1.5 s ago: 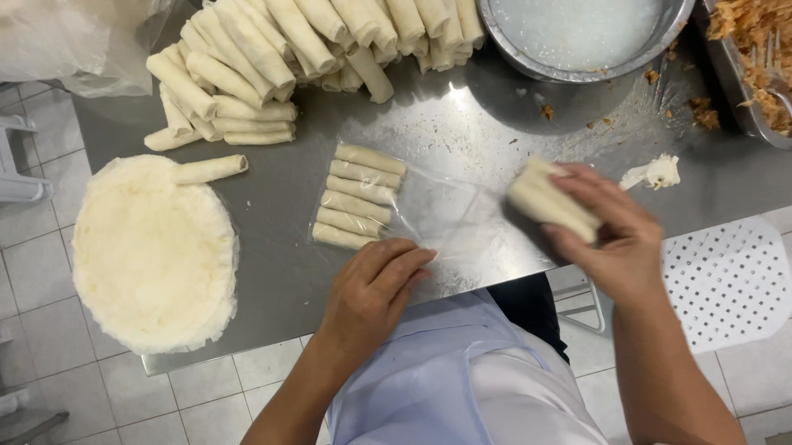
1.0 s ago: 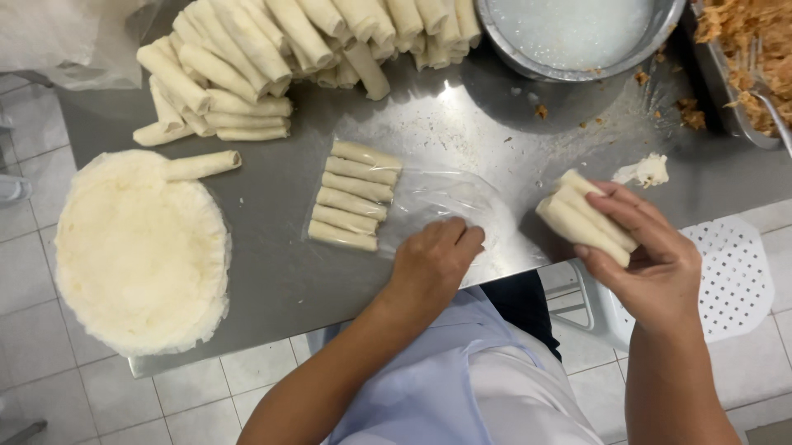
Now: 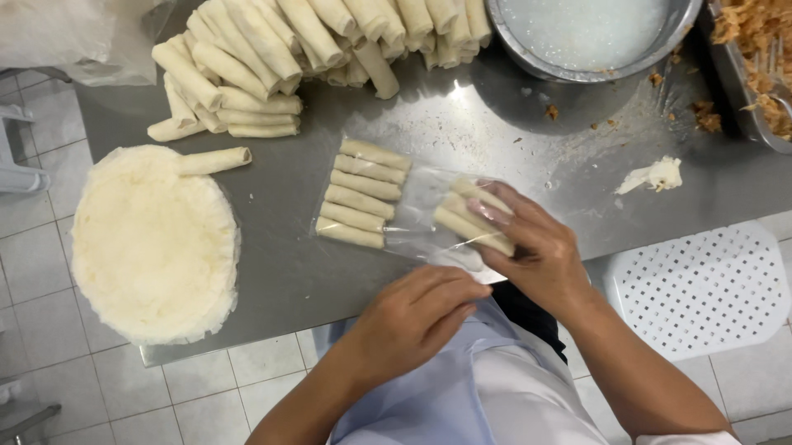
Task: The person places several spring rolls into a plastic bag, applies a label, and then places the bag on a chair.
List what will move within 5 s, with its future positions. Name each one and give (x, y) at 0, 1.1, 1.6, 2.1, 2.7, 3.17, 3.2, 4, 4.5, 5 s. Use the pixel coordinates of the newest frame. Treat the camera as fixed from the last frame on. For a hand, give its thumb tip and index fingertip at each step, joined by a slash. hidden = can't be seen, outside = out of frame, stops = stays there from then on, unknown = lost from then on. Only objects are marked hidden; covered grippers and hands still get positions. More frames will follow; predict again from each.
bunch of three spring rolls: (474, 216) (428, 240) (426, 236) (432, 239) stops
spring roll: (214, 161) (214, 161) (214, 161) (208, 163) (281, 218) (280, 227) (277, 228) (294, 218) (277, 228) (287, 224)
spring roll: hidden hidden hidden hidden outside (264, 208) (261, 209) (286, 205) (264, 213) (276, 210)
spring roll: hidden hidden hidden hidden hidden (236, 48) (236, 48) (231, 43) (243, 168) (255, 200)
left hand: (476, 309)/(489, 297) (350, 249)/(339, 193) (348, 256)/(338, 202) (200, 190)/(186, 165) (268, 240)/(263, 225) (276, 247)/(243, 223) (274, 247)/(235, 220) (278, 235)/(269, 213) (290, 257)/(220, 186) (289, 247)/(241, 177)
right hand: (469, 251)/(472, 217) (459, 277)/(410, 228) (460, 270)/(405, 224) (579, 201)/(567, 186) (337, 57)/(311, 14) (297, 195)/(269, 186) (296, 202)/(270, 195) (263, 100)/(230, 55) (283, 176)/(251, 160) (281, 203)/(267, 191)

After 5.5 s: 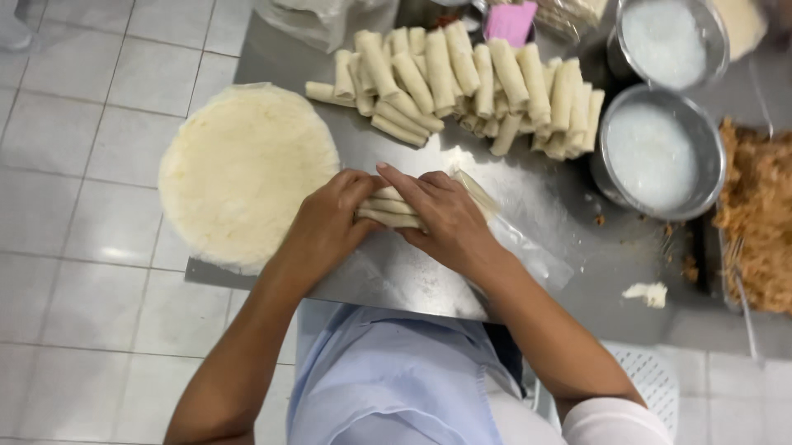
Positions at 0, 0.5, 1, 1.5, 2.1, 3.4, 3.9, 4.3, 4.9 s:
clear plastic bag of spring rolls: (489, 222) (489, 222) (489, 222) (473, 254) (474, 250) (547, 267) (485, 218) (478, 218) (513, 194)
bunch of three spring rolls: (482, 272) (482, 272) (482, 272) (482, 272) (482, 272) (531, 242) (500, 246) (476, 251) (460, 247)
spring roll: (390, 219) (605, 322) (542, 262) (539, 259) (509, 249) (574, 257) (508, 220) (502, 223) (536, 205)
spring roll: (389, 205) (616, 314) (548, 251) (542, 250) (510, 237) (589, 263) (512, 210) (506, 212) (540, 196)
spring roll: (390, 193) (624, 307) (554, 241) (547, 240) (514, 224) (605, 269) (518, 199) (509, 203) (533, 191)
left hand: (382, 233)/(388, 191) (408, 246)/(417, 201) (429, 291)/(451, 248) (502, 309)/(528, 310) (507, 313)/(526, 313) (509, 282)/(525, 242) (452, 277)/(472, 256) (404, 235)/(424, 202) (427, 138)/(449, 103)
right hand: (397, 230)/(380, 173) (601, 346)/(634, 296) (534, 281)/(561, 234) (542, 288)/(565, 235) (555, 277)/(564, 229) (646, 273)/(642, 272) (572, 274)/(566, 250) (568, 259)/(576, 224) (557, 246)/(566, 210)

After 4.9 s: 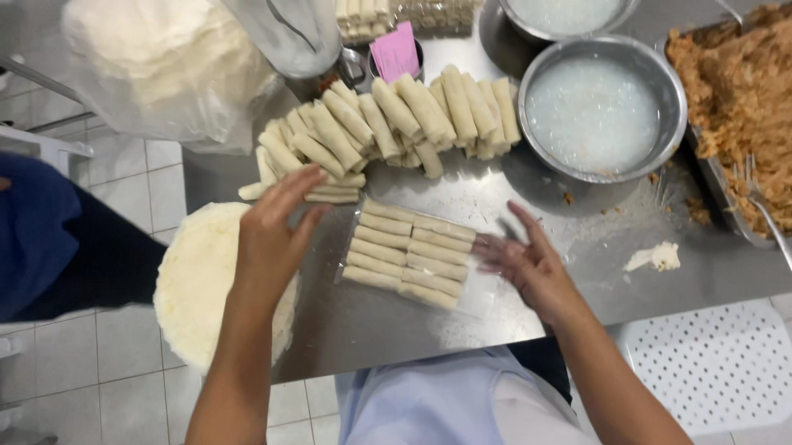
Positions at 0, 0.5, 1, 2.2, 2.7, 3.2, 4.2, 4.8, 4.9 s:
clear plastic bag of spring rolls: (413, 256) (413, 256) (413, 256) (405, 248) (402, 251) (402, 251) (398, 252) stops
metal fork: (287, 25) (281, 8) (408, 213) (441, 293) (444, 295) (451, 311) (439, 284) (446, 277) (430, 266)
left hand: (328, 215)/(329, 180) outside/(264, 16) (450, 337)/(457, 286) (339, 270)/(340, 261) (337, 268)/(339, 256) stops
right hand: (509, 255)/(516, 207) (496, 262)/(502, 217) (538, 300)/(493, 278) (487, 336)/(472, 311) (480, 333)/(470, 318) (475, 333)/(458, 315) (457, 296)/(453, 288) (464, 291)/(456, 283) (450, 287)/(447, 281)

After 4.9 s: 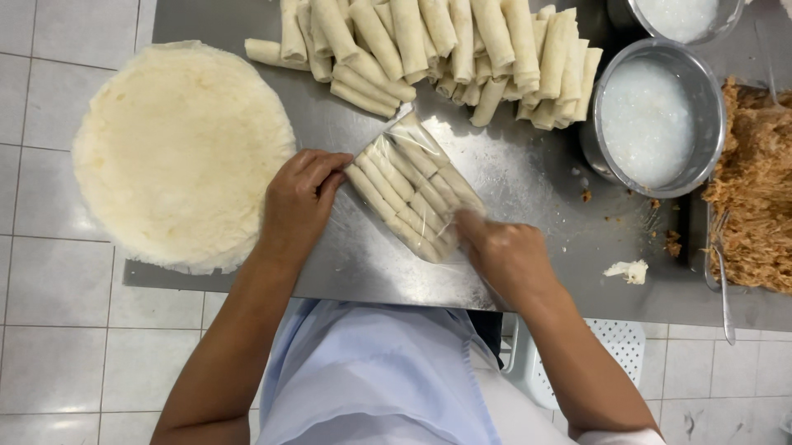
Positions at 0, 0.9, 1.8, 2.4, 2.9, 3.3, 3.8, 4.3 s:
clear plastic bag of spring rolls: (415, 188) (424, 192) (482, 266) (448, 205) (448, 205) (431, 194) (427, 193) (424, 193)
bunch of three spring rolls: (426, 227) (426, 227) (452, 231) (410, 236) stops
metal fork: (455, 216) (502, 235) (585, 230) (565, 217) (551, 231) (516, 316) (460, 242) (429, 250)
left hand: (342, 182)/(352, 169) (347, 183)/(360, 167) (446, 281)/(454, 239) (398, 267)/(417, 235) (329, 192)/(336, 150) (324, 190)/(342, 174) (330, 191)/(343, 176) (326, 189)/(338, 172)
right hand: (464, 244)/(463, 237) (516, 270)/(508, 261) (561, 267)/(568, 262) (543, 255)/(534, 238) (536, 271)/(533, 239) (542, 360)/(525, 327) (477, 285)/(465, 252) (452, 298)/(437, 279)

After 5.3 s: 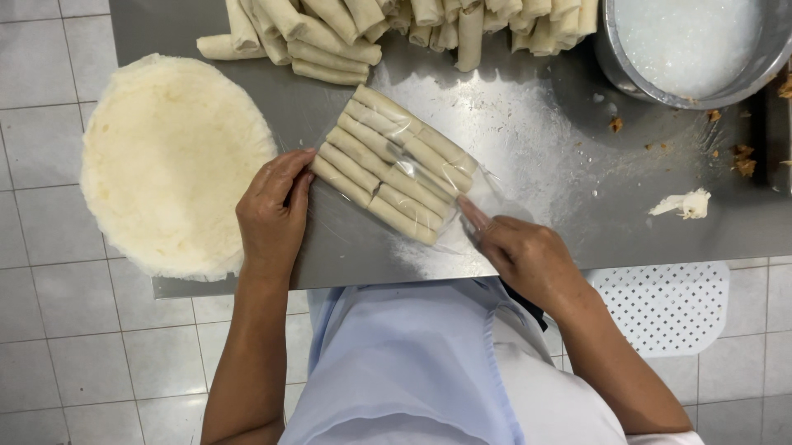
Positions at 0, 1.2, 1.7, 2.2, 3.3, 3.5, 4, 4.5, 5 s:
clear plastic bag of spring rolls: (395, 166) (398, 164) (398, 166) (410, 191) (399, 180) (400, 184) (401, 196) (401, 212) (493, 276)
bunch of three spring rolls: (411, 206) (411, 206) (411, 206) (432, 216) (414, 218) (420, 221) (427, 228) hidden hidden
metal fork: (458, 204) (448, 192) (485, 189) (561, 166) (567, 172) stops
left hand: (309, 176)/(312, 160) (308, 177)/(314, 161) (305, 178)/(315, 163) (408, 242)/(391, 167) (356, 234)/(335, 166) (356, 239)/(332, 172) (347, 230)/(330, 174) (435, 204)/(440, 161) (436, 320)/(447, 292)
right hand: (482, 247)/(473, 249) (472, 237)/(465, 240) (538, 247)/(506, 208) (571, 214)/(582, 175) (479, 257)/(489, 181) (507, 254)/(518, 173) (525, 215)/(549, 150) (489, 250)/(485, 257) (563, 299)/(579, 294)

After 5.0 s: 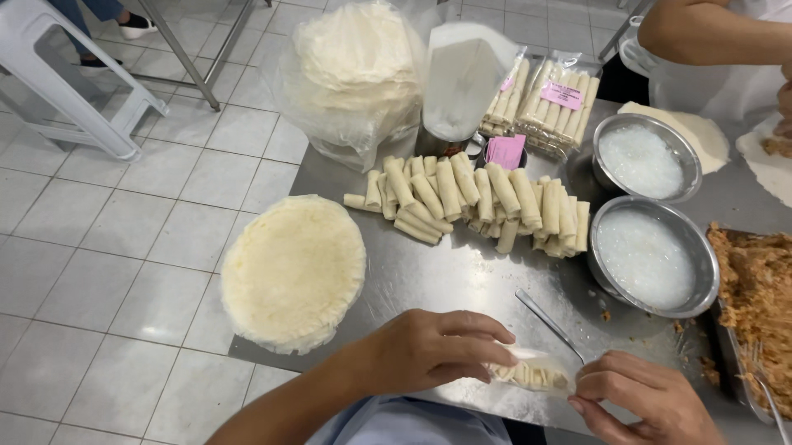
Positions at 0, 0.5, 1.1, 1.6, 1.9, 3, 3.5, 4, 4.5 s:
clear plastic bag of spring rolls: (526, 371) (495, 418) (454, 306) (457, 304) (457, 304) (457, 304) (464, 303) (462, 304) (472, 312)
pink paper label: (504, 151) (504, 151) (504, 151) (504, 151) (504, 151) (488, 307) (513, 372) (496, 355) (466, 328)
left hand: (491, 384)/(504, 360) (471, 366)/(472, 367) (479, 401)/(472, 402) (436, 375)/(440, 364) (423, 365)/(424, 350) (437, 331)/(450, 305) (508, 405)/(506, 368) (518, 382)/(533, 381) (540, 392)/(545, 406)
right hand: (570, 409)/(581, 408) (593, 391)/(596, 392) (527, 358)/(527, 357) (591, 250)/(579, 245) (535, 158)/(531, 152) (506, 299)/(496, 297) (519, 371)/(523, 354) (512, 382)/(504, 372) (505, 374)/(484, 343)

